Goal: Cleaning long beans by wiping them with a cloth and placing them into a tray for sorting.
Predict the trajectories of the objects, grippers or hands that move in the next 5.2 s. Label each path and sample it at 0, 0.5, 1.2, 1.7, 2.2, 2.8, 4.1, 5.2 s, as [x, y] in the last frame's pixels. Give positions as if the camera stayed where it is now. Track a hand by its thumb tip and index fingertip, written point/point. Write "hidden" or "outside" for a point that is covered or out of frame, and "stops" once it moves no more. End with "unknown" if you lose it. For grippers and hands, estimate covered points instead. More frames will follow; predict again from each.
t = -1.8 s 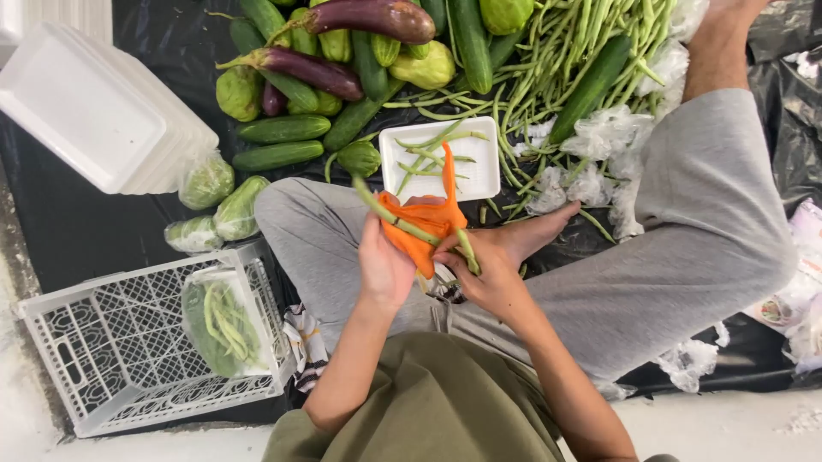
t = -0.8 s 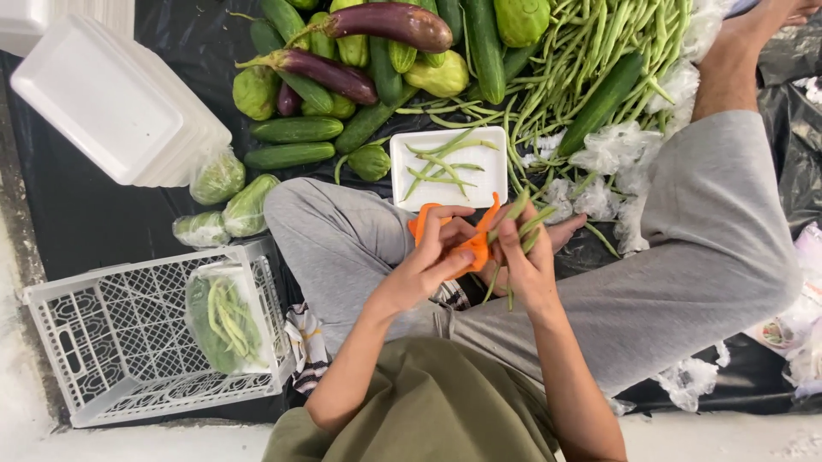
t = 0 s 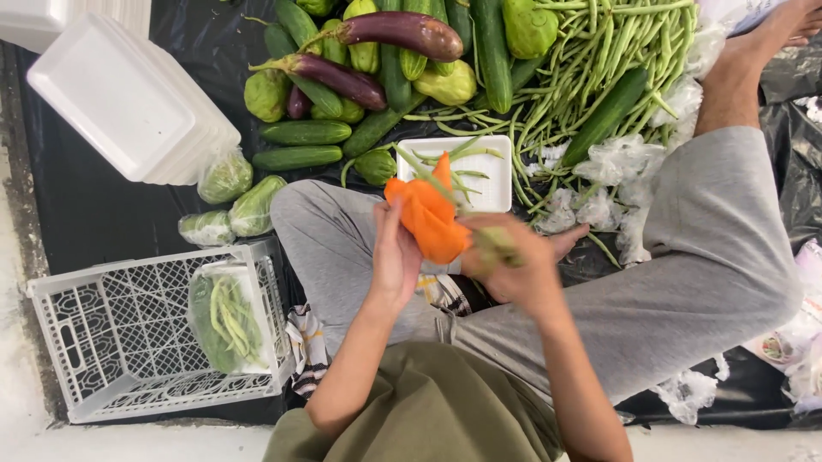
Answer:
orange cloth: [429, 216] [452, 230] [488, 259] [429, 211] [464, 225] [465, 251] [464, 256] [447, 277]
handful of long green beans: [491, 241] [533, 236] [562, 215] [476, 239] [546, 225] [515, 216] [551, 194] [538, 197]
single long green bean: hidden hidden hidden hidden hidden hidden [504, 221] [483, 207]
left hand: [393, 199]/[400, 212] [435, 214]/[429, 208] [489, 248]/[489, 245] [390, 209]/[399, 191] [441, 213]/[428, 203] [481, 240]/[484, 234] [463, 255]/[473, 229] [486, 224]/[474, 204]
right hand: [463, 252]/[464, 224] [512, 224]/[487, 227] [569, 189]/[543, 193] [472, 259]/[468, 242] [538, 218]/[502, 226] [483, 210]/[489, 198] [544, 181]/[530, 186] [528, 185]/[507, 175]

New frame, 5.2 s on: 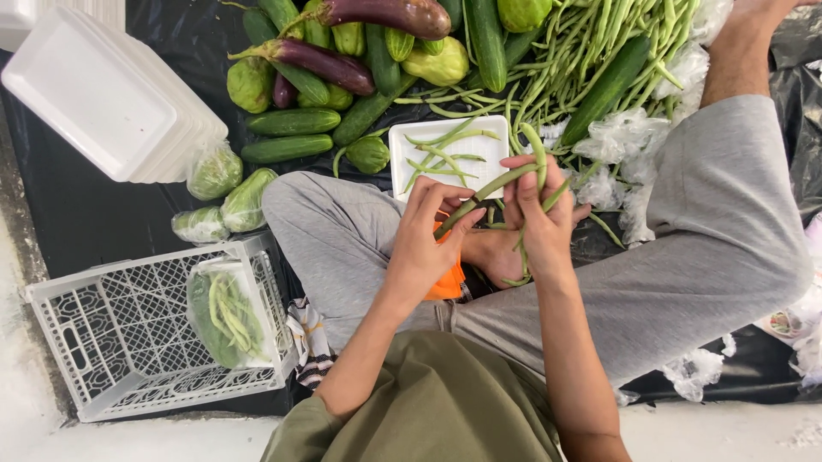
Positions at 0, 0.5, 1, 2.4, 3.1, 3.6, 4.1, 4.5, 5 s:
orange cloth: [446, 272] [446, 272] [446, 272] [456, 214] [460, 203] [467, 208] [475, 209] [464, 214] [452, 240]
handful of long green beans: [539, 182] [544, 187] [532, 178] [480, 210] [486, 204] [492, 203] [522, 186] [475, 234] [445, 272]
single long green bean: [482, 195] [489, 201] [457, 193] [465, 163] [469, 168] [475, 171] [452, 194] [447, 154] [458, 134]
left hand: [484, 213]/[472, 193] [480, 223]/[474, 205] [440, 202]/[463, 201] [438, 210]/[449, 206] [446, 219]/[453, 225] [444, 220]/[456, 226] [434, 221]/[441, 219] [425, 187]/[426, 181] [454, 165]/[445, 154]
right hand: [528, 171]/[506, 161] [544, 176]/[533, 169] [553, 168]/[510, 162] [458, 210]/[471, 197] [473, 193]/[488, 198] [474, 188]/[490, 196] [497, 175]/[516, 180] [466, 226]/[463, 237] [458, 271]/[433, 267]

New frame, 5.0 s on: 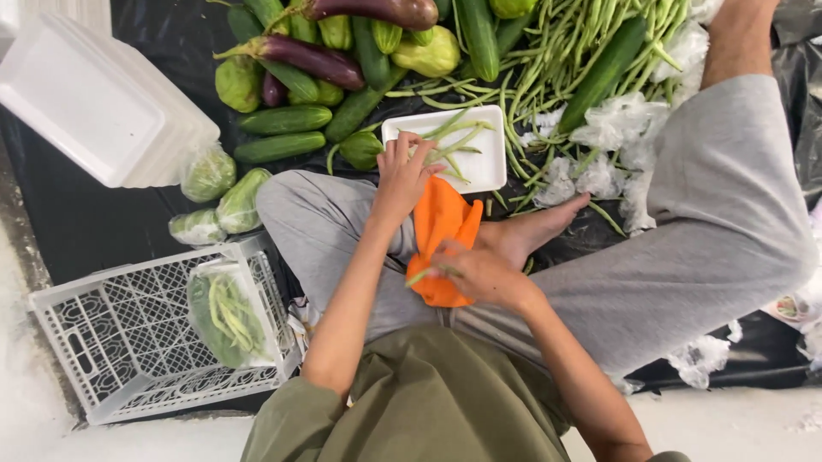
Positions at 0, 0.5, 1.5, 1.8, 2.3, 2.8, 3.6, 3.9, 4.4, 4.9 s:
orange cloth: [443, 237] [446, 244] [409, 172] [453, 220] [427, 228] [451, 231] [424, 214] [430, 179] [439, 192] [418, 184]
handful of long green beans: [439, 269] [524, 197] [503, 209] [497, 217] [495, 215] [495, 220] [555, 203] [472, 225] [456, 225] [439, 238]
left hand: [443, 160]/[434, 150] [467, 237]/[451, 216] [417, 235]/[417, 225] [451, 232]/[451, 229] [416, 225]/[423, 191] [443, 233]/[452, 203] [393, 213]/[401, 212] [403, 214]/[411, 212] [429, 215]/[425, 183] [420, 206]/[401, 189]
right hand: [452, 268]/[427, 265] [548, 160]/[523, 158] [515, 171]/[490, 183] [456, 224]/[465, 205] [482, 195]/[446, 195] [453, 214]/[451, 208] [537, 186]/[550, 187] [444, 219]/[458, 215] [457, 223]/[447, 210] [442, 242]/[429, 216]

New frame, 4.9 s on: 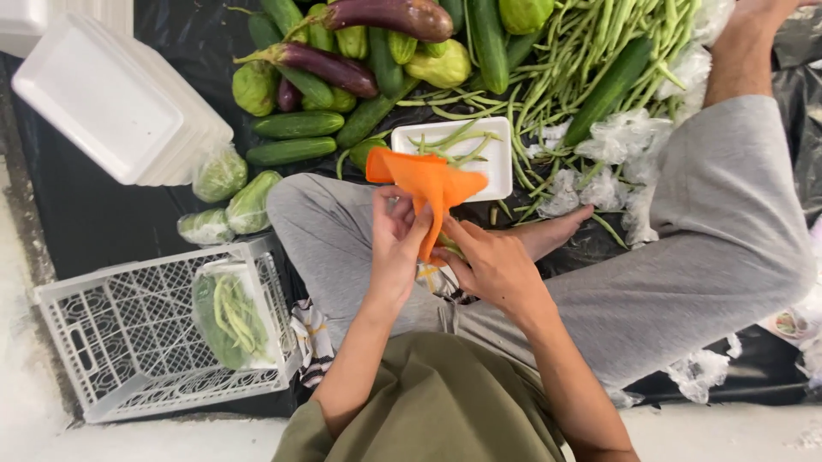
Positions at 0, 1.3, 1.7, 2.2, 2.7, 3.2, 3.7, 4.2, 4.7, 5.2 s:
orange cloth: [429, 187] [464, 238] [441, 187] [478, 217] [472, 227] [452, 216] [443, 213] [421, 196] [469, 255] [443, 280]
handful of long green beans: [447, 241] [622, 188] [500, 255] [533, 223] [542, 217] [509, 216] [474, 242] [490, 255] [523, 223] [528, 184]
left hand: [430, 208]/[411, 192] [446, 239]/[458, 231] [409, 206]/[408, 172] [466, 223]/[469, 226] [459, 228]/[455, 218] [411, 202]/[439, 206] [453, 208]/[450, 197] [388, 179]/[394, 162] [461, 227]/[478, 237] [443, 278]/[443, 256]
right hand: [450, 246]/[438, 220] [658, 152]/[634, 155] [469, 238]/[455, 238] [501, 204]/[494, 193] [516, 196]/[514, 196] [488, 212]/[497, 202] [451, 243]/[454, 242] [468, 249]/[468, 257] [481, 230]/[485, 217] [493, 180]/[510, 187]

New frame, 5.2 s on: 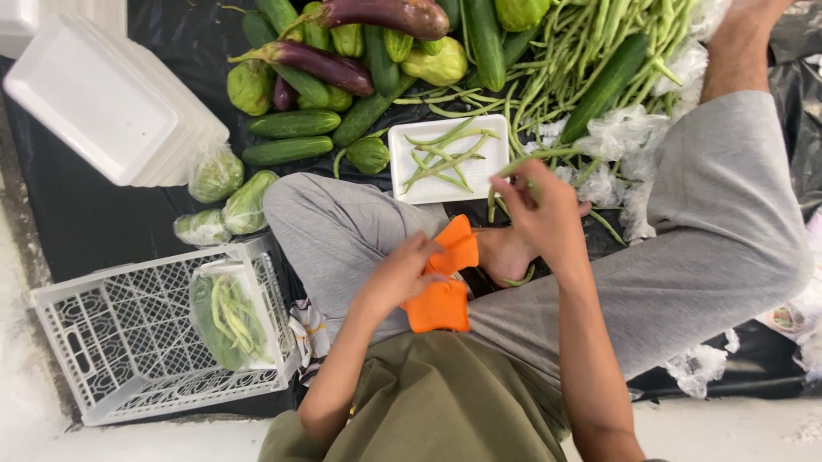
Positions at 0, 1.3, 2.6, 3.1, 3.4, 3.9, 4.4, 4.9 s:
handful of long green beans: [527, 182] [506, 165] [499, 161] [489, 169] hidden hidden hidden [531, 134]
small bunch of green beans: [442, 155] [453, 155] [456, 158] [453, 160] [453, 162] [461, 157] [456, 155] [438, 155]
left hand: [442, 277]/[442, 255] [443, 170]/[441, 144] [445, 183]/[439, 168] [441, 170]/[434, 149] [440, 172]/[436, 146] [448, 163]/[454, 144] [428, 167]/[438, 141] [468, 233]/[446, 205]
right hand: [491, 178]/[508, 185] [490, 157]/[500, 155] [491, 158]/[479, 159] [466, 181]/[474, 156] [467, 182]/[472, 162] [470, 181]/[475, 141] [474, 168]/[476, 146] [523, 132]/[510, 120]

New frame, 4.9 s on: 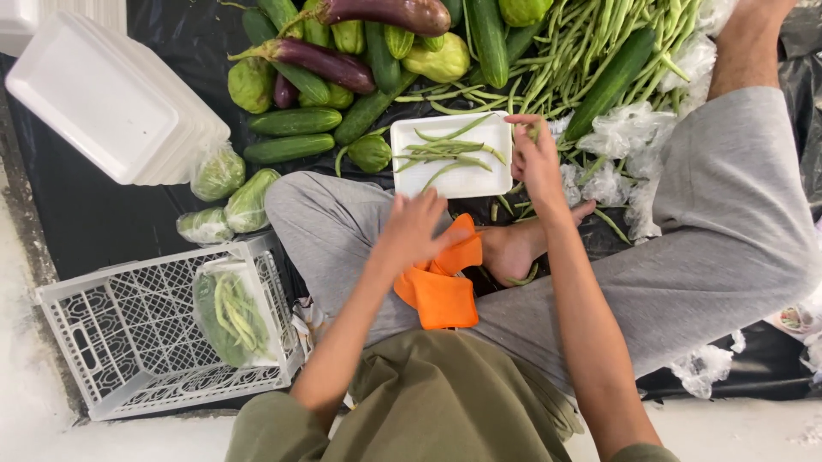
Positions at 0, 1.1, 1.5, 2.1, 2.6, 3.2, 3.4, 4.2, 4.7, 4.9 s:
orange cloth: [441, 276] [434, 187] [464, 230] [423, 208] [442, 214] [437, 219] [451, 227] [455, 223] [456, 239] [449, 240]
handful of long green beans: [530, 132] [469, 198] [493, 191] [460, 206] [482, 194] [488, 205] [507, 184] [502, 201] [532, 184] [547, 169]
left hand: [467, 233]/[445, 204] [399, 196]/[441, 176] [437, 217]/[458, 190] [432, 216]/[442, 197] [448, 214]/[439, 178] [448, 208]/[441, 200] [456, 213]/[458, 221] [493, 244]/[500, 228] [468, 234]/[472, 242] [444, 223]/[440, 227]
right hand: [522, 130]/[510, 119] [460, 208]/[460, 194] [495, 195]/[476, 190] [473, 209]/[467, 197] [465, 203]/[453, 189] [470, 217]/[469, 207] [491, 200]/[492, 192] [477, 225]/[476, 210] [510, 193]/[508, 199] [527, 174]/[530, 170]

